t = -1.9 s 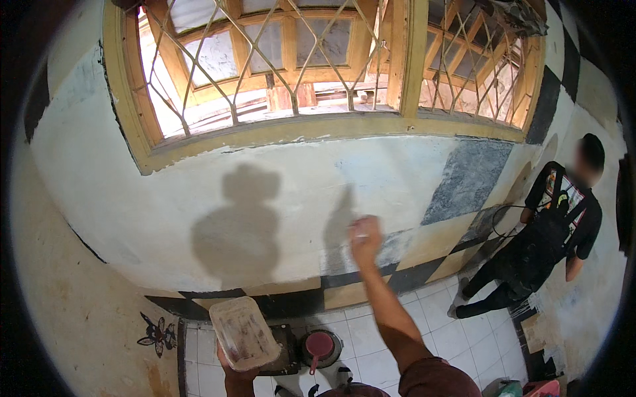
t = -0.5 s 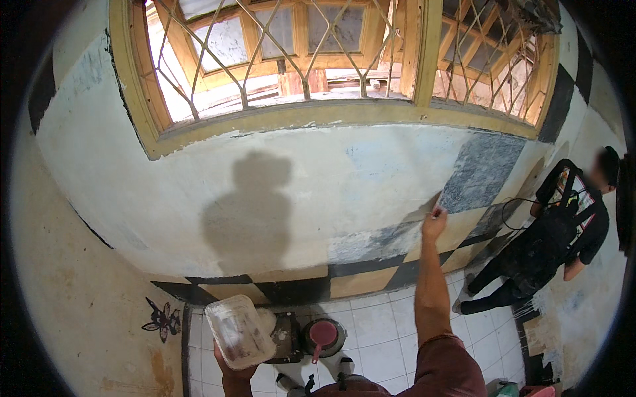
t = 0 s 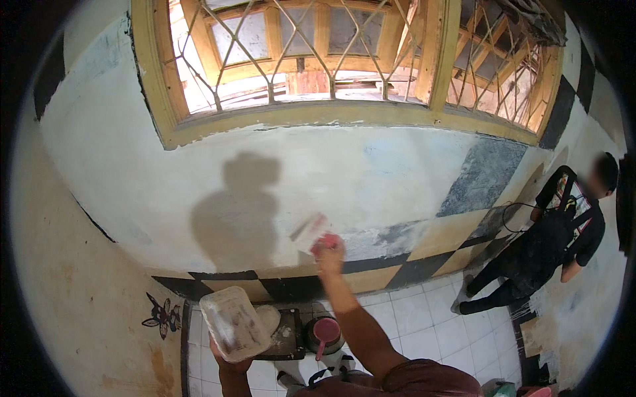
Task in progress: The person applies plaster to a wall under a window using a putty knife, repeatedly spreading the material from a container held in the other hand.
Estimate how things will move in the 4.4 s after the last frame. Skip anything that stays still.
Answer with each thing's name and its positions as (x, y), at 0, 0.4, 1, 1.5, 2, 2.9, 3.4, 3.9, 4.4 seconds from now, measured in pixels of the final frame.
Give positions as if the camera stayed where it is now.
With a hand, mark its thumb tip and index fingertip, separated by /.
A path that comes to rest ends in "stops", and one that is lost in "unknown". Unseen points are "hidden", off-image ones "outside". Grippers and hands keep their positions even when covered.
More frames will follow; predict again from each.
clear rectangular plastic container: (236, 324) (237, 320) (232, 324) (219, 326) (221, 323) (244, 319) (254, 321) (249, 323) (248, 322)
red putty knife: (317, 235) (364, 207) (423, 172) (324, 224) (372, 154) (417, 184) (338, 158) (393, 191) (449, 173)
left hand: (241, 337)/(228, 311) (243, 333)/(233, 307) (236, 332)/(229, 312) (206, 333)/(211, 314) (217, 329)/(216, 309) (238, 325)/(240, 306) (251, 330)/(245, 308) (248, 332)/(242, 312) (237, 328)/(242, 308)
right hand: (322, 241)/(325, 235) (375, 198)/(373, 201) (412, 175)/(414, 179) (328, 224)/(327, 228) (378, 149)/(378, 152) (414, 197)/(417, 193) (332, 170)/(337, 168) (390, 206)/(390, 204) (440, 177)/(443, 176)

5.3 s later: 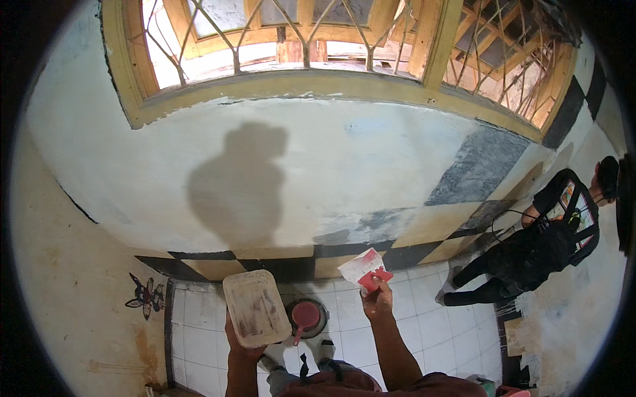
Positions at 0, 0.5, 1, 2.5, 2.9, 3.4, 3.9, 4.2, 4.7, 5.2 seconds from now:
clear rectangular plastic container: (256, 309) (261, 311) (232, 315) (188, 311) (182, 316) (199, 303) (197, 312) (200, 316) (203, 319) (204, 321)
red putty knife: (367, 270) (367, 271) (415, 162) hidden (338, 364) (269, 314) (257, 300) (256, 298) (260, 292) (263, 296)
left hand: (234, 308)/(251, 293) (254, 317)/(256, 297) (223, 319)/(230, 297) (165, 310)/(182, 300) (164, 308)/(179, 305) (183, 298)/(195, 293) (185, 309)/(194, 302) (185, 313)/(194, 308) (188, 317)/(198, 312) (188, 320)/(198, 314)
right hand: (376, 277)/(375, 271) (379, 277)/(377, 273) (406, 171)/(411, 171) (375, 368)/(380, 363) (343, 367)/(345, 365) (277, 321)/(281, 317) (261, 302)/(265, 301) (258, 294)/(261, 294) stops

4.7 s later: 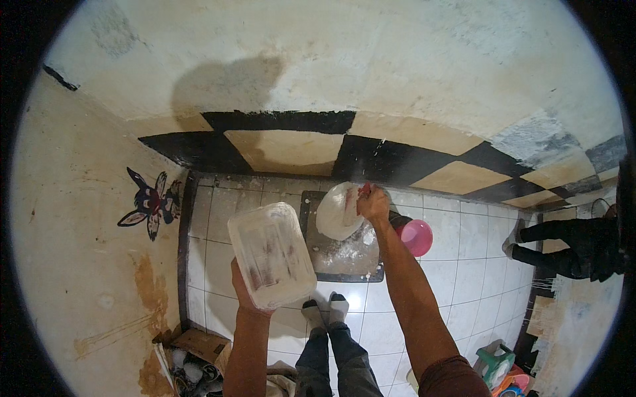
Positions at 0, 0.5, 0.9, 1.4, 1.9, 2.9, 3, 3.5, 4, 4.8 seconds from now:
clear rectangular plastic container: (272, 255) (273, 256) (269, 261) (269, 265) (295, 244) (295, 215) (296, 215) (296, 215) (298, 215) (330, 220)
red putty knife: (358, 198) (359, 204) (347, 208) (339, 211) (350, 214) (360, 211) (361, 211) (361, 213) (366, 213) (350, 225)
left hand: (238, 254)/(260, 239) (237, 257)/(258, 243) (236, 259)/(257, 245) (237, 264)/(258, 248) (261, 241)/(282, 228) (268, 215)/(288, 205) (268, 215)/(288, 205) (269, 215)/(289, 204) (272, 214)/(292, 205) (299, 214)/(321, 209)
right hand: (363, 192)/(364, 191) (358, 199)/(360, 198) (353, 201)/(354, 201) (346, 205)/(353, 207) (351, 209)/(354, 210) (373, 213)/(370, 212) (373, 213)/(371, 212) (371, 211)/(371, 212) (378, 214)/(377, 215) (359, 222)/(360, 221)

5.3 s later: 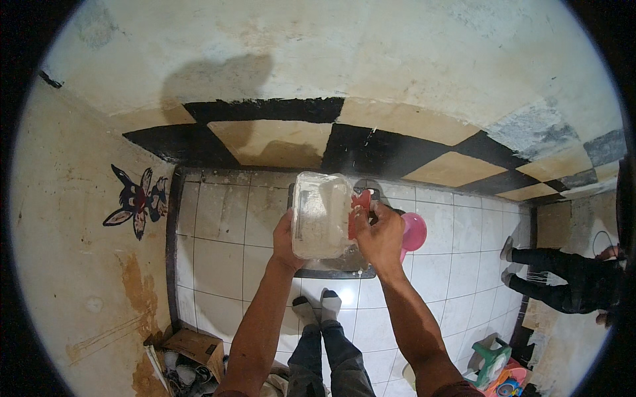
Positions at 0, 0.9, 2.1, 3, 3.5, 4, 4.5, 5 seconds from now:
clear rectangular plastic container: (322, 215) (343, 210) (366, 215) (362, 217) stops
red putty knife: (355, 214) (378, 210) (398, 213) hidden hidden hidden hidden hidden
pink water dipper: (412, 231) (411, 233) (456, 231) (419, 227) (417, 227) (417, 229) (418, 233) (417, 235)
left hand: (290, 210)/(313, 204) (313, 206)/(334, 198) (339, 210)/(356, 204) (337, 213)/(358, 207) (334, 210)/(355, 204) (335, 212)/(356, 206) (339, 213)/(359, 207) unknown
right hand: (362, 208)/(363, 209) (391, 255)/(402, 260) (447, 302)/(444, 291) (418, 307)/(415, 281) (419, 300)/(413, 281) (415, 304)/(414, 287) (418, 308)/(414, 287) (416, 310)/(413, 290)

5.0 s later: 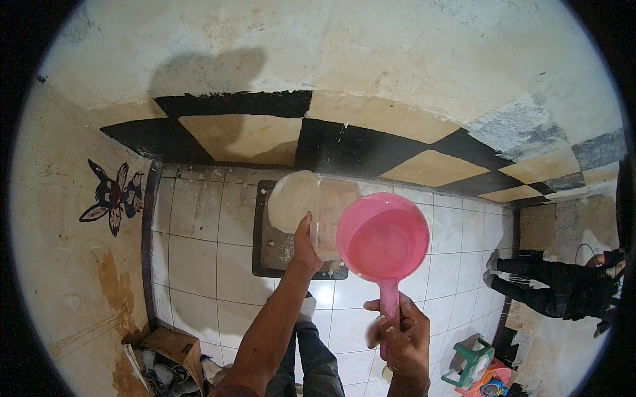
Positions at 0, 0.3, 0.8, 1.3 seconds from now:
pink water dipper: (383, 237) (384, 239) (426, 234) (398, 227)
right hand: (382, 318)/(381, 295) (382, 319)/(382, 298) (418, 313)/(418, 292) (382, 263)/(384, 263)

